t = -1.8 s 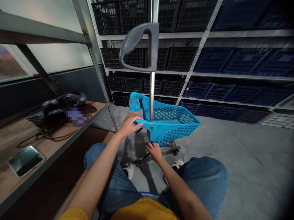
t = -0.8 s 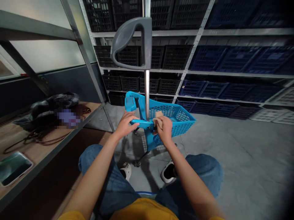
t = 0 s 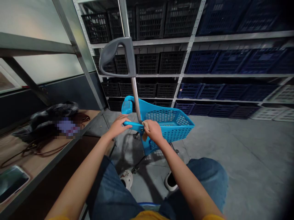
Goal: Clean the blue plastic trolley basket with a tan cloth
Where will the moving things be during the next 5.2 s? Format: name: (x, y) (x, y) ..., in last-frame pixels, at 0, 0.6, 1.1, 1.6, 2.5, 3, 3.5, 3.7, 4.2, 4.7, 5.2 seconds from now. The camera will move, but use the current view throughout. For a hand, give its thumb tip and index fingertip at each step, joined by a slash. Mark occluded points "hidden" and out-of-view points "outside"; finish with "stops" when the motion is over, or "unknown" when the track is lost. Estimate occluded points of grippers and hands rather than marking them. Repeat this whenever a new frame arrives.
blue plastic trolley basket: (161, 127) (158, 125) (157, 126) (149, 134) (150, 148) (146, 142) (149, 149) (148, 149) (147, 149) stops
tan cloth: (145, 128) (151, 128) (144, 128) (136, 135) (156, 120) (156, 109) (130, 115) (140, 113) (127, 117) stops
left hand: (132, 126)/(131, 123) (125, 116)/(124, 110) (135, 115)/(124, 113) (125, 117)/(111, 112) (129, 116)/(120, 109) (130, 114)/(125, 106) (128, 122)/(122, 113) (127, 124)/(120, 114) stops
right hand: (145, 125)/(144, 123) (150, 123)/(150, 123) (143, 124)/(143, 122) (136, 135)/(136, 130) (156, 118)/(156, 116) (156, 109)/(155, 107) (132, 116)/(131, 113) (143, 116)/(140, 113) (129, 119)/(126, 116) (127, 118)/(124, 116) (129, 119)/(125, 118)

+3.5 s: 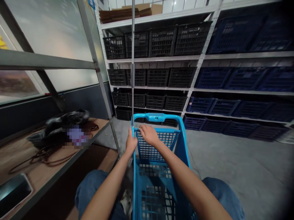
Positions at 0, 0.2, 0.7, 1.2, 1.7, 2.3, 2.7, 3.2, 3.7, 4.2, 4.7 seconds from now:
tan cloth: (140, 128) (150, 128) (136, 131) (133, 128) (135, 130) (141, 129) (137, 130) (151, 129) (166, 129) stops
right hand: (141, 131)/(140, 126) (152, 131)/(150, 128) (138, 133)/(135, 130) (136, 132)/(133, 129) (138, 134)/(134, 131) (145, 131)/(144, 129) (140, 131)/(137, 128) (155, 131)/(153, 128) (170, 129)/(171, 130) (173, 132)/(172, 131) (173, 130)/(172, 130)

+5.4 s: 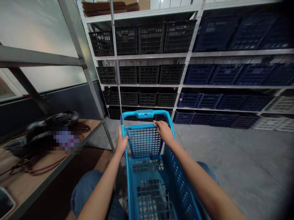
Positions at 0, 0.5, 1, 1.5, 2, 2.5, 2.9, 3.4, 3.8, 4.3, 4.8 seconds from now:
blue plastic trolley basket: (149, 165) (149, 163) (149, 159) (149, 158) (150, 159) stops
tan cloth: (155, 123) (141, 126) (136, 126) (129, 132) (131, 134) (128, 129) (128, 129) (127, 134) (129, 134) (132, 138) (139, 132)
left hand: (127, 137)/(120, 125) (126, 130)/(121, 125) (128, 120)/(122, 115) (127, 122)/(122, 116) (127, 122)/(121, 116) (127, 121)/(121, 116) (127, 121)/(121, 117) (126, 122)/(120, 118) (126, 124)/(120, 118) (127, 127)/(120, 118) (128, 127)/(120, 119)
right hand: (158, 126)/(155, 123) (145, 127)/(141, 124) (138, 131)/(135, 129) (132, 139)/(128, 135) (133, 138)/(128, 134) (130, 136)/(127, 131) (130, 135)/(126, 130) (130, 138)/(125, 134) (132, 139)/(128, 134) (135, 139)/(131, 135) (140, 136)/(137, 132)

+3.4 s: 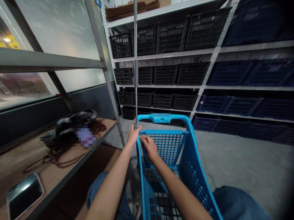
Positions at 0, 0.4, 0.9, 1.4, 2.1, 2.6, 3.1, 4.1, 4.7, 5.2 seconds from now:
blue plastic trolley basket: (166, 170) (166, 170) (166, 171) (167, 171) (165, 172) (165, 173) (166, 172) (165, 176) stops
tan cloth: (142, 138) (143, 137) (147, 142) (155, 137) (162, 142) (164, 142) (163, 142) (177, 146) (175, 143) (175, 148)
left hand: (141, 125)/(135, 120) (141, 127)/(135, 120) (141, 130)/(135, 120) (143, 130)/(134, 121) (141, 130)/(134, 122) stops
right hand: (144, 143)/(140, 137) (147, 144)/(142, 138) (150, 145)/(145, 139) (156, 142)/(153, 137) (165, 140)/(165, 136) (168, 141)/(167, 137) (167, 142)/(164, 138) (180, 148)/(178, 144) (177, 146)/(174, 144) (175, 148)/(176, 145)

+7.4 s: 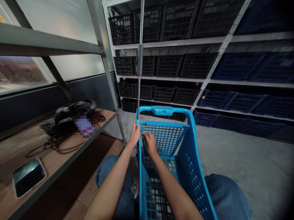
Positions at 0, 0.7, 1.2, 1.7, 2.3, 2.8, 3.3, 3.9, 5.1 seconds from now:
tan cloth: (143, 135) (149, 140) (150, 145) (146, 147) (145, 147) (146, 150) (146, 151) (151, 153) (158, 128)
left hand: (139, 123)/(136, 119) (152, 120)/(156, 116) (153, 123)/(154, 123) (151, 124)/(153, 124) (151, 123)/(152, 123) (151, 123)/(153, 122) (151, 123)/(153, 121) (151, 122)/(153, 122) (154, 122)/(152, 122)
right hand: (144, 138)/(141, 134) (151, 142)/(148, 139) (151, 146)/(148, 142) (147, 147)/(144, 144) (147, 149)/(144, 147) (148, 151)/(145, 149) (149, 153)/(145, 152) (152, 154)/(149, 153) (160, 131)/(158, 126)

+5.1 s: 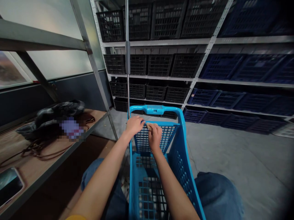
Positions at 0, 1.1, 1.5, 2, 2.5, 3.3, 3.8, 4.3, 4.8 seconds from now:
tan cloth: (149, 127) (148, 139) (147, 150) (149, 144) (151, 141) (154, 144) (154, 149) (161, 124) (157, 145)
left hand: (145, 122)/(143, 121) (144, 123)/(143, 122) (144, 123)/(143, 122) (143, 123)/(143, 122) (145, 127)/(145, 120) stops
right hand: (150, 131)/(148, 125) (149, 142)/(147, 137) (149, 150)/(146, 150) (150, 146)/(147, 142) (152, 141)/(150, 141) (155, 145)/(153, 144) (155, 152)/(153, 149) (160, 129)/(160, 125) (158, 146)/(156, 145)

